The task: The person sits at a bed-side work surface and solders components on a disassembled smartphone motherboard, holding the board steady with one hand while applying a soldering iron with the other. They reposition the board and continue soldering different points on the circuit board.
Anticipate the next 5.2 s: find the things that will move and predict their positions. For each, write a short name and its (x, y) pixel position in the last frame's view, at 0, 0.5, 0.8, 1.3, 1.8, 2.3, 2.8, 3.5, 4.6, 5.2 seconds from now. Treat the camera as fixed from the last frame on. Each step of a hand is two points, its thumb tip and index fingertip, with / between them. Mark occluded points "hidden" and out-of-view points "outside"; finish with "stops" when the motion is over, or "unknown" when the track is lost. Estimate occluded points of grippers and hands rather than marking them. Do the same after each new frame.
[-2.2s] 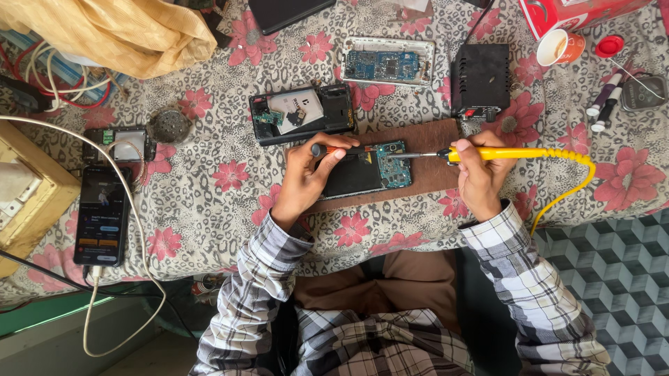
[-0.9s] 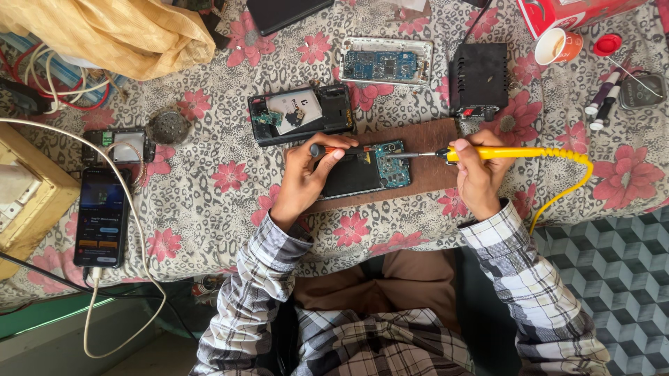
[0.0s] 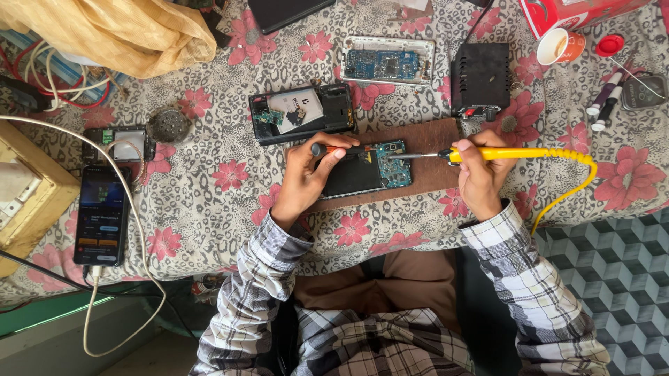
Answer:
right hand: (464, 143)/(466, 153) (464, 143)/(465, 152) (464, 142)/(464, 153) (465, 143)/(468, 153) (465, 143)/(469, 155) (461, 143)/(461, 150) stops

